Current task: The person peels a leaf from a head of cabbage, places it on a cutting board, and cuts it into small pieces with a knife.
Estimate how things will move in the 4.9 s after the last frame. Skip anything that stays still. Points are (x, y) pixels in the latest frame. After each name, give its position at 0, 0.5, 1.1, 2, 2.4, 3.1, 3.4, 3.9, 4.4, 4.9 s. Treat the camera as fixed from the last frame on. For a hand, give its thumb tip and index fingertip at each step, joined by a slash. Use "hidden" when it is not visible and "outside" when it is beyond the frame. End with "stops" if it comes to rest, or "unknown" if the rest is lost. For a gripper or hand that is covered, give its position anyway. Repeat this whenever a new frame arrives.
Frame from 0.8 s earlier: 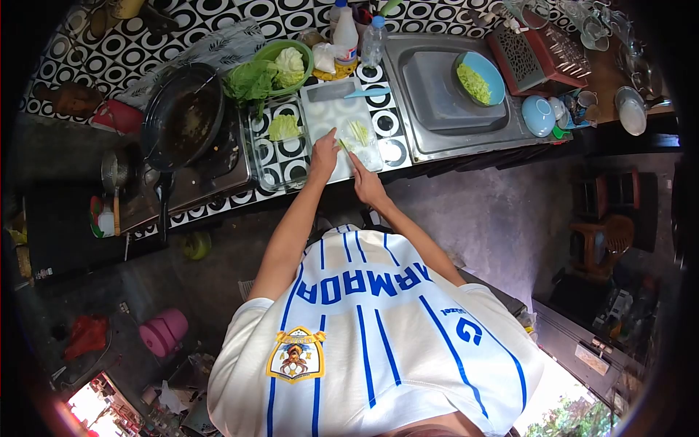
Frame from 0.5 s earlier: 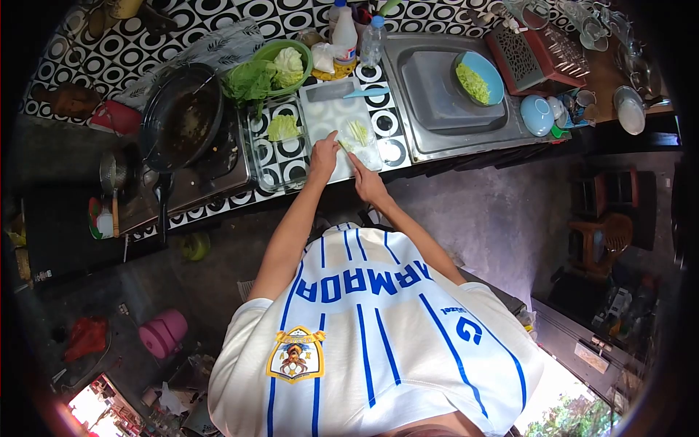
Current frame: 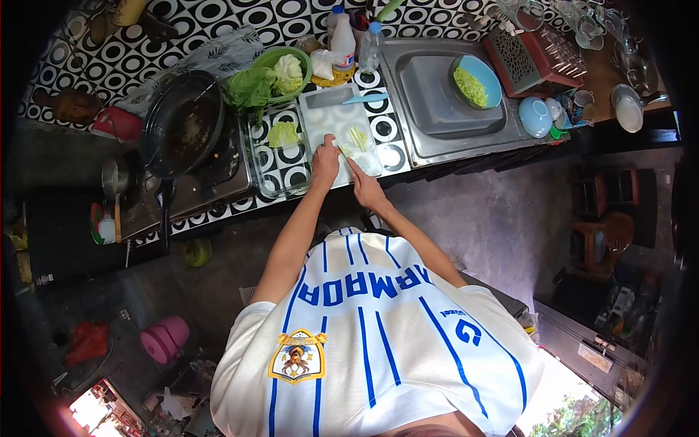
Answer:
blue-handled kitchen knife: (343, 153) (348, 160) (342, 156) (357, 159) (353, 153) (379, 153) (379, 145) (370, 136) (359, 135) (353, 133)
left hand: (335, 151)/(331, 138) (336, 152)/(331, 138) (332, 151)/(328, 139) (333, 163)/(321, 135) (331, 166)/(321, 139) (349, 134)/(358, 125) (346, 135)/(355, 131) (345, 139)/(352, 128) (342, 141)/(351, 134) (345, 147)/(349, 140)
right hand: (355, 175)/(350, 157) (360, 182)/(356, 164) (352, 174)/(346, 156) (366, 181)/(363, 162) (358, 172)/(357, 153) (381, 165)/(381, 163) (380, 156)/(383, 158) (364, 152)/(371, 149) (359, 153)/(363, 150) (355, 153)/(362, 152)

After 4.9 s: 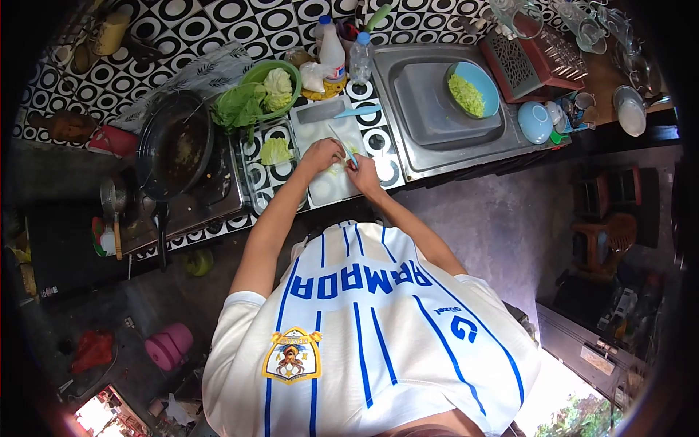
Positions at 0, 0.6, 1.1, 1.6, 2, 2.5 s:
blue-handled kitchen knife: (345, 149) (350, 159) (344, 167) (349, 159) stops
left hand: (337, 163)/(341, 156) (322, 160)/(324, 150) (324, 162)/(326, 154) (330, 161)/(334, 154) (331, 160)/(333, 152) (320, 165)/(322, 153)
right hand: (347, 169)/(354, 168) (354, 166)/(359, 174) (348, 177)/(349, 184) (352, 175)/(354, 161) stops

